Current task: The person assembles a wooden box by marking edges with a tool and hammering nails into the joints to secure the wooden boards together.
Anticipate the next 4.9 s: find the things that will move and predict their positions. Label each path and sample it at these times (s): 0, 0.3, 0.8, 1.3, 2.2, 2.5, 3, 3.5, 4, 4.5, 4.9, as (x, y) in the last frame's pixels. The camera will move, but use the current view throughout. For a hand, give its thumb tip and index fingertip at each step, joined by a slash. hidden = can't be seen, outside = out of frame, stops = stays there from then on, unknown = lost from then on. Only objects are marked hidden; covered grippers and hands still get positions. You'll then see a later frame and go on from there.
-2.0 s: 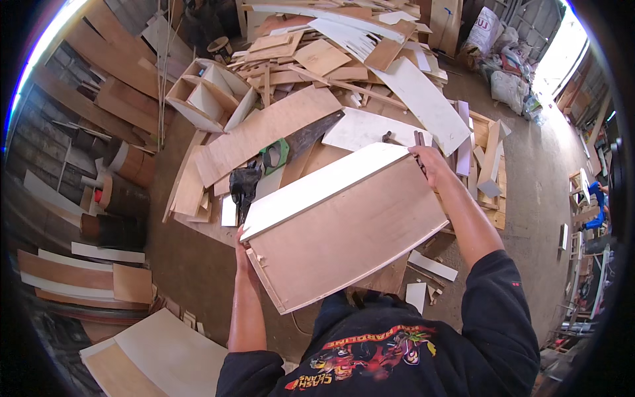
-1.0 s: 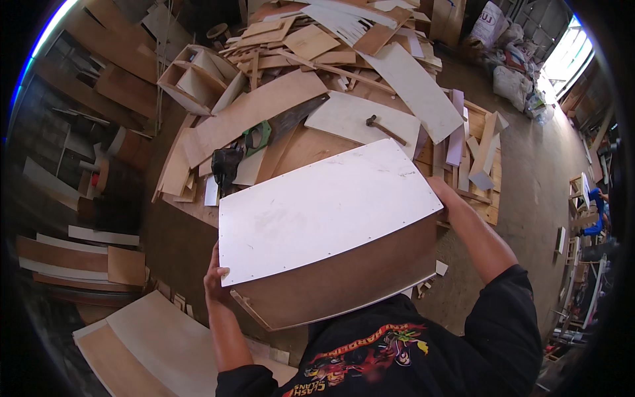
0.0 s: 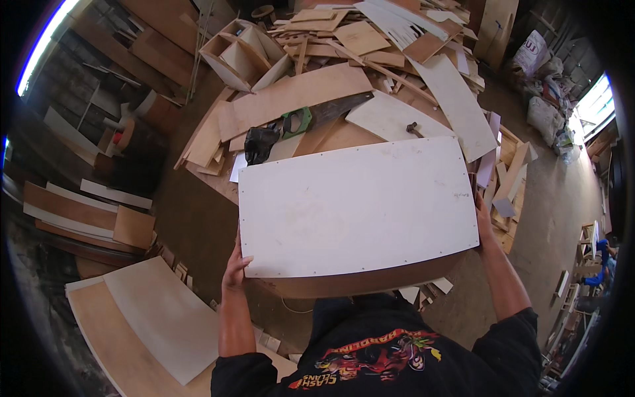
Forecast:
white and plywood wooden box: (357, 213) (352, 203) (355, 214) (354, 218) (350, 215) (350, 215) (351, 216) (343, 210) (335, 210) stops
folded brown sandpaper block: (473, 186) (465, 195) (459, 216) (459, 209) (460, 193) (462, 192) (428, 190) (326, 200) (335, 204) (284, 202) (308, 196)
left hand: (247, 262)/(247, 223) (266, 239)/(252, 211) (286, 253)/(263, 222) (286, 261)/(269, 235) (275, 205)/(282, 198) (275, 204)/(280, 198) (268, 202)/(278, 196) (283, 228)/(290, 194) (283, 237)/(300, 194) (285, 212)/(301, 177) (284, 223)/(304, 181)
right hand: (464, 199)/(462, 188) (453, 206)/(458, 189) (447, 224)/(452, 207) (443, 232)/(446, 218) (459, 201)/(466, 187) (455, 195)/(460, 181) (424, 198)/(429, 184) (327, 212)/(330, 194) (330, 212)/(344, 196) (286, 212)/(289, 197) (304, 202)/(309, 190)

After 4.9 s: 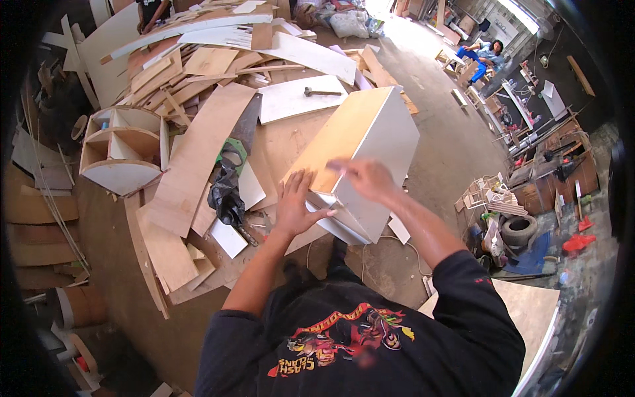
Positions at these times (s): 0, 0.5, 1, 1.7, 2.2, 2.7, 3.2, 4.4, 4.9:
folded brown sandpaper block: (337, 167) (351, 151) (336, 175) (382, 99) (389, 93) (376, 110) (341, 170) (355, 143) (387, 90)
left hand: (332, 212)/(309, 172) (340, 201)/(311, 170) (338, 206)/(312, 175) (334, 206)/(305, 181) (333, 208)/(303, 183) (333, 208)/(306, 180) (336, 217)/(310, 173) (337, 205)/(316, 175) (335, 209)/(308, 183)
right hand: (341, 172)/(332, 164) (358, 150)/(352, 145) (344, 175)/(332, 172) (385, 102)/(381, 93) (391, 97)/(388, 88) (379, 115)/(375, 105) (349, 181)/(338, 165) (360, 150)/(351, 139) (390, 95)/(388, 87)

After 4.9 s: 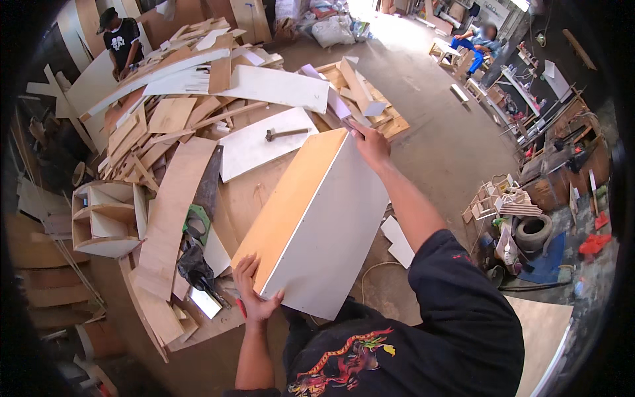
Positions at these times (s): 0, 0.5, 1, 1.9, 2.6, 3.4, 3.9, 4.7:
folded brown sandpaper block: (351, 126) (360, 144) (352, 131) (282, 244) (287, 265) (331, 266) (365, 259) (409, 217)
left hand: (285, 290)/(258, 262) (279, 301)/(250, 271) (273, 304)/(244, 276) (285, 289)/(254, 257) (289, 288)/(262, 245) (288, 272)/(262, 244) (329, 237)/(323, 191) (365, 225)/(373, 190)
right hand: (356, 132)/(353, 121) (364, 149)/(361, 136) (357, 135)/(352, 123) (293, 255)/(280, 242) (291, 272)/(287, 250) (332, 271)/(338, 264) (367, 264)/(372, 260) (409, 220)/(410, 217)

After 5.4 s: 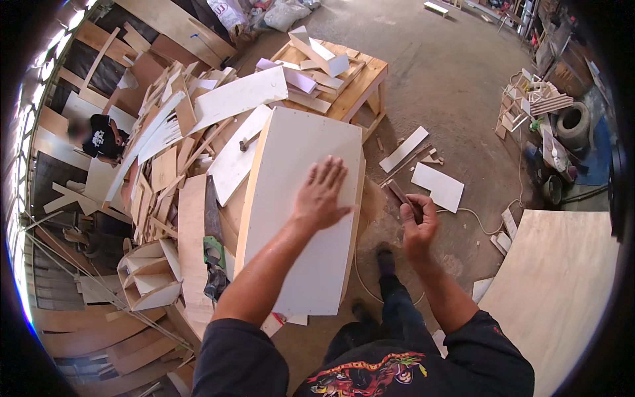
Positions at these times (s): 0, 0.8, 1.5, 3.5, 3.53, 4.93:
folded brown sandpaper block: (402, 198) (387, 287) (340, 241) (351, 126) (352, 126) (335, 266)
left hand: (354, 205)/(343, 164) (355, 304)/(357, 272) (283, 257)/(270, 226) (273, 283)/(249, 229) (273, 283)/(248, 230) (282, 262)/(260, 216)
right hand: (404, 204)/(408, 198) (387, 294)/(392, 285) (343, 249)/(345, 242) (355, 137)/(355, 131) (353, 141)/(354, 135) (345, 263)/(343, 252)

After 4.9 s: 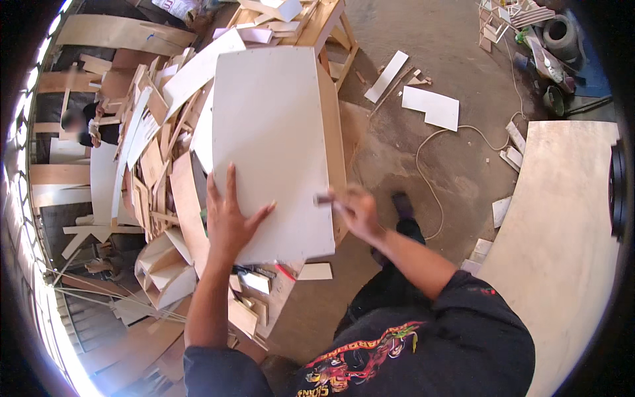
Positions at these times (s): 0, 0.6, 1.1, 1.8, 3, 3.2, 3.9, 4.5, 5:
white and plywood wooden box: (276, 157) (279, 146) (282, 148) (280, 150) (280, 159) (280, 159) (280, 159) (280, 159) (288, 147)
folded brown sandpaper block: (326, 199) (340, 180) (411, 202) (358, 205) (286, 282) (278, 260) hidden hidden hidden
left hand: (267, 206)/(230, 162) (249, 202)/(226, 181) (241, 206)/(225, 188) (237, 210)/(221, 192) (241, 267)/(246, 256) (269, 277)/(279, 271) (238, 266)/(245, 253) (244, 132)/(212, 116) (256, 102)/(217, 96)
right hand: (337, 194)/(331, 182) (350, 192)/(343, 178) (412, 210)/(413, 203) (359, 213)/(364, 196) (296, 287)/(288, 273) (284, 266)/(281, 253) (249, 279)/(233, 265) (260, 124)/(249, 104) (318, 68)/(317, 64)

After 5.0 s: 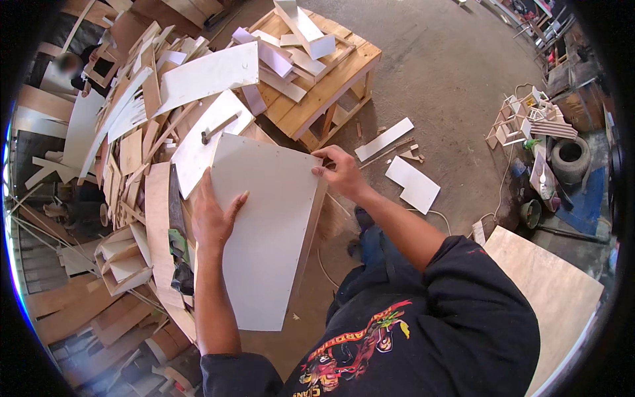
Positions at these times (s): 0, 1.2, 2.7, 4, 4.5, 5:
hammer with wooden handle: (219, 128) (227, 128) (342, 173) (332, 201) (336, 207) (327, 230)
left hand: (245, 195)/(207, 167) (262, 164)/(224, 155) (266, 152)/(216, 139) (268, 148)/(216, 137) (266, 155)/(214, 139) (257, 199)/(205, 189)
right hand: (317, 164)/(317, 156) (240, 132)/(245, 130) (364, 184)/(356, 165) (360, 206)/(349, 188) (364, 215)/(352, 198) (355, 233)/(341, 218)

